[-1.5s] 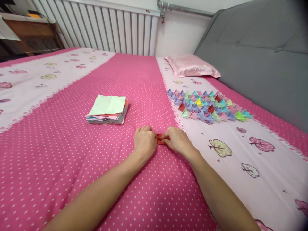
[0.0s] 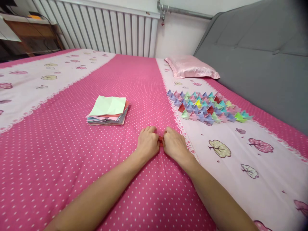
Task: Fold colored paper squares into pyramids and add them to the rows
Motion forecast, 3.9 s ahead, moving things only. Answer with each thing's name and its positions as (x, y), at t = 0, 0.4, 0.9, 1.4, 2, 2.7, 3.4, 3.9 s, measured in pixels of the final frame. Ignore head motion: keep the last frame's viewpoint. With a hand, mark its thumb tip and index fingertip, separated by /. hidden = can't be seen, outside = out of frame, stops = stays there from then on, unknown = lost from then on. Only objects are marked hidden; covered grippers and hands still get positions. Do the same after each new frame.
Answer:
red folded paper pyramid: (161, 141) (160, 141) (160, 139) (170, 122) (257, 117) (257, 117) (258, 123) (258, 123)
left hand: (158, 139)/(159, 141) (157, 139)/(158, 141) (153, 132)/(155, 127) (148, 126)/(147, 124) (148, 125)/(147, 124) (148, 126)/(146, 124) (154, 136)/(152, 129) outside
right hand: (165, 138)/(165, 140) (165, 138)/(164, 141) (168, 144)/(163, 138) (177, 126)/(173, 125) (266, 124)/(260, 121) (266, 119)/(260, 118) (271, 163)/(277, 157) unknown

